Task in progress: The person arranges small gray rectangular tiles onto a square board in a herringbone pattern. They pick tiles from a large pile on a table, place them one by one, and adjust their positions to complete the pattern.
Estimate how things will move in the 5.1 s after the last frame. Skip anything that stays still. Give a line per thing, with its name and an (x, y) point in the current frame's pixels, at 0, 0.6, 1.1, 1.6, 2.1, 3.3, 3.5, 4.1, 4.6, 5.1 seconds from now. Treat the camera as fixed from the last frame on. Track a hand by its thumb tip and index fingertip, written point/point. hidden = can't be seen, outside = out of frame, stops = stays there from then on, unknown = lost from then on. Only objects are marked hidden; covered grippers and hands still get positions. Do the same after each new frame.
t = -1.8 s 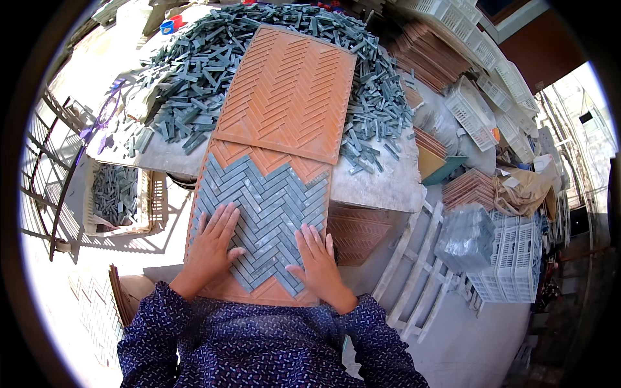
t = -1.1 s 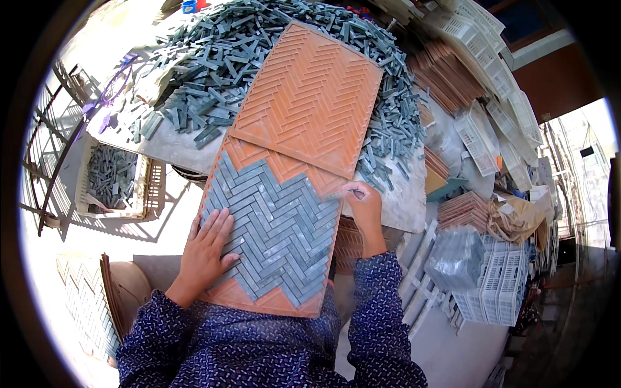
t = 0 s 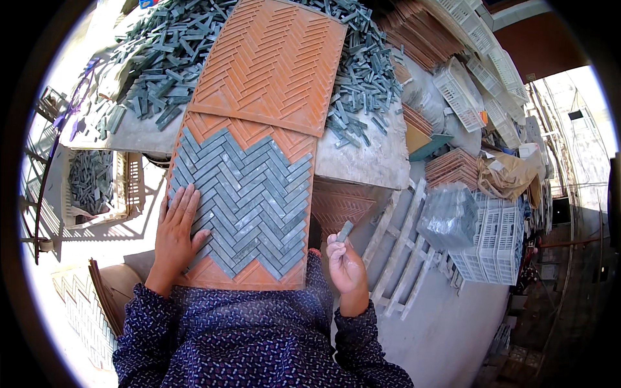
small gray rectangular tile: (344, 231) (315, 260) (304, 272) (300, 270) hidden hidden hidden hidden hidden hidden
right hand: (348, 239)/(342, 233) (304, 262)/(306, 256) (293, 271)/(299, 262) (287, 272)/(292, 263) (251, 289)/(240, 263) (286, 176)/(289, 172) (277, 255)/(278, 250) (258, 268)/(264, 261) (237, 205)/(240, 193) (239, 127)/(244, 124)

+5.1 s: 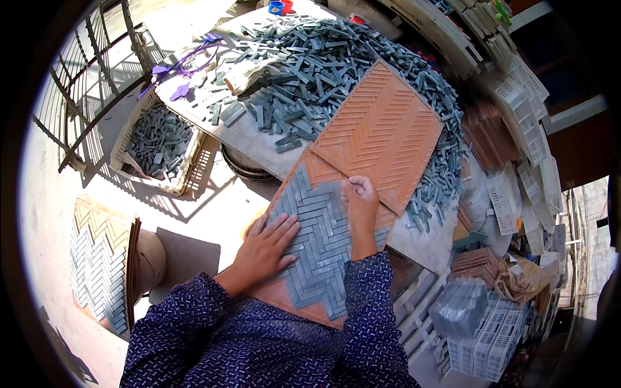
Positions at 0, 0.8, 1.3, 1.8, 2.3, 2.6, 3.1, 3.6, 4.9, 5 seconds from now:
small gray rectangular tile: hidden hidden hidden (369, 283) (368, 288) (372, 295) (373, 298) (376, 305) (372, 299) (373, 299)
left hand: (294, 259)/(298, 224) (248, 288)/(251, 255) (267, 284)/(282, 258) (308, 240)/(317, 202) (303, 239)/(312, 199) (306, 247)/(315, 207) (298, 254)/(307, 214) (293, 250)/(305, 212) (292, 258)/(305, 226) (293, 257)/(306, 225)
right hand: (342, 181)/(345, 179) (277, 282)/(286, 277) (313, 266)/(322, 254) (361, 273)/(369, 262) (361, 282)/(367, 274) (366, 287)/(370, 280) (367, 294)/(372, 287) (371, 300)/(374, 293) (365, 293)/(369, 286) (367, 294)/(370, 287)

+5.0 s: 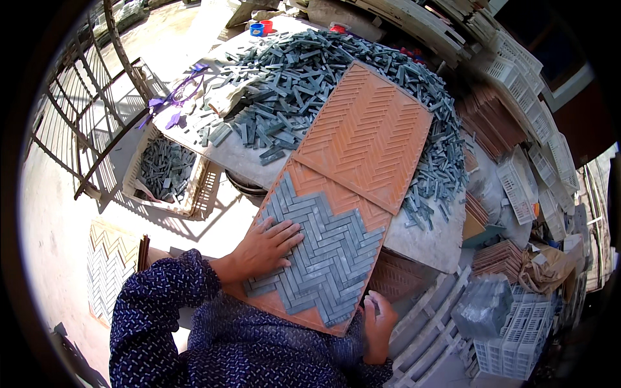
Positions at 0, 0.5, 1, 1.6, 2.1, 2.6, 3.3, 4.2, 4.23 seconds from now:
orange mold board filled with gray herringbone tiles: (310, 248) (310, 248) (310, 248) (310, 248) (310, 248) (310, 248) (310, 248) (286, 252) (282, 253)
small gray rectangular tile: (376, 306) (375, 309) (374, 308) (370, 310) (364, 310) (365, 312) (367, 308) hidden hidden
left hand: (290, 266)/(300, 234) (286, 267)/(297, 231) (284, 238)/(289, 201) (283, 220)/(289, 182) (264, 267)/(273, 232) (279, 288)/(286, 247) (348, 252)/(357, 215) (214, 304)/(225, 318) (212, 299)/(226, 309)
right hand: (368, 301)/(372, 294) (366, 302)/(371, 295) (366, 302)/(372, 295) (363, 304)/(369, 296) (357, 304)/(364, 296) (357, 306)/(366, 299) (361, 305)/(368, 299) (326, 295)/(309, 286) (321, 296)/(303, 287)

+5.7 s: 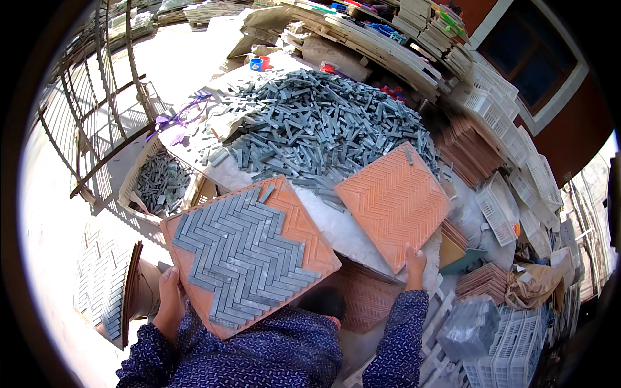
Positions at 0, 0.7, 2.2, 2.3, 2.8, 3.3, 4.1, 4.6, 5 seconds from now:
orange mold board filled with gray herringbone tiles: (247, 254) (237, 251) (239, 244) (240, 245) (250, 242) (247, 242) (235, 246) (212, 248) (112, 266)
left hand: (175, 267)/(185, 270) (173, 256)/(183, 260) (257, 223)/(257, 191) (261, 222)/(262, 190) (265, 249)/(270, 216) (271, 264)/(274, 229) (181, 265)/(200, 265) (165, 267)/(185, 262) (104, 309)/(115, 294)
right hand: (406, 246)/(405, 248) (278, 199)/(273, 188) (321, 276)/(322, 269) (321, 276)/(317, 269) (314, 274)/(311, 266) (317, 272)/(314, 265) (338, 262)/(323, 256) (330, 260)/(312, 252) (272, 251)/(277, 240)

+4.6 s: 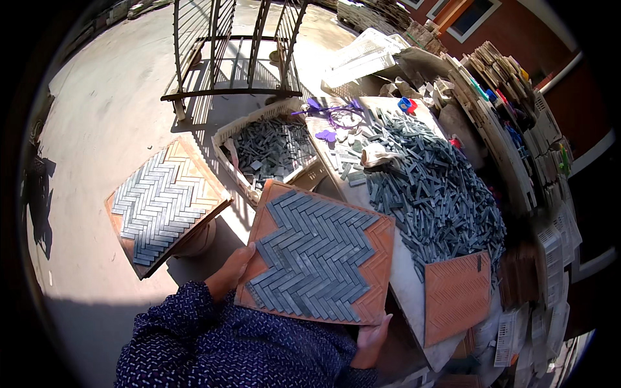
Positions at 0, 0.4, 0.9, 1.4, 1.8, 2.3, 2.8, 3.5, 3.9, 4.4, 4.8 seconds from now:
orange mold board filled with gray herringbone tiles: (315, 256) (207, 217) (159, 205) (162, 204) (164, 202) (165, 202) (175, 195) stops
empty orange herringbone mold board: (458, 296) (458, 296) (458, 296) (458, 296) (458, 296) (458, 296) (458, 296) (458, 296) (459, 299) (447, 334) (369, 325)
small dark gray rectangular tile: (479, 263) (479, 263) (479, 263) (479, 263) (479, 263) (479, 263) (479, 263) (479, 263) (480, 268) (471, 288) (398, 279)
left hand: (252, 241)/(271, 247) (151, 235)/(172, 227) (117, 235)/(130, 224) (116, 225)/(124, 243) (119, 228)/(127, 237) (120, 226)/(129, 224) (176, 199)/(165, 178) (175, 187)/(172, 172) (227, 223)/(235, 207) (330, 295)/(339, 287) (319, 292)/(325, 288)
right hand: (394, 314)/(379, 299) (348, 279)/(355, 272) (334, 304)/(337, 299) (331, 309)/(332, 303) (329, 309)/(329, 303) (320, 308)/(322, 306) (332, 310)/(329, 308) (412, 323)/(407, 311) (436, 321)/(429, 310) (400, 363)/(401, 359) (323, 374)/(318, 361)

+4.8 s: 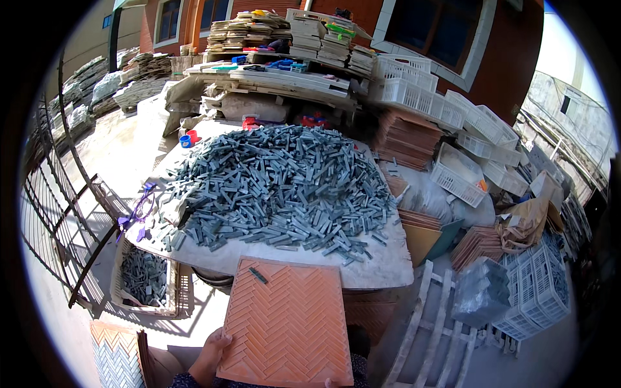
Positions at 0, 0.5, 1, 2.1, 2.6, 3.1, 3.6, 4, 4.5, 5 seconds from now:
empty orange herringbone mold board: (287, 323) (290, 306) (293, 307) (294, 304) (288, 309) (281, 302) (286, 298) stops
small dark gray rectangular tile: (258, 275) (264, 260) (268, 266) (266, 259) (262, 260) (255, 249) stops
handful of gray tiles: hidden hidden hidden (198, 219) (209, 224) (283, 281) (284, 289) stops
left hand: (231, 336)/(237, 328) (229, 283)/(219, 267) (209, 222)/(196, 209) (209, 232)/(213, 199) (217, 224)/(216, 206) (275, 285)/(286, 256) (278, 262)/(278, 241) (230, 201)/(209, 192) (272, 228)/(251, 198) (256, 221)/(247, 203)
right hand: (323, 378)/(309, 373) (341, 363)/(338, 371) (346, 364)/(346, 375) (338, 357)/(333, 369) (329, 359)/(323, 369) (316, 355)/(315, 366) (305, 285)/(315, 268) (301, 283)/(305, 270) stops

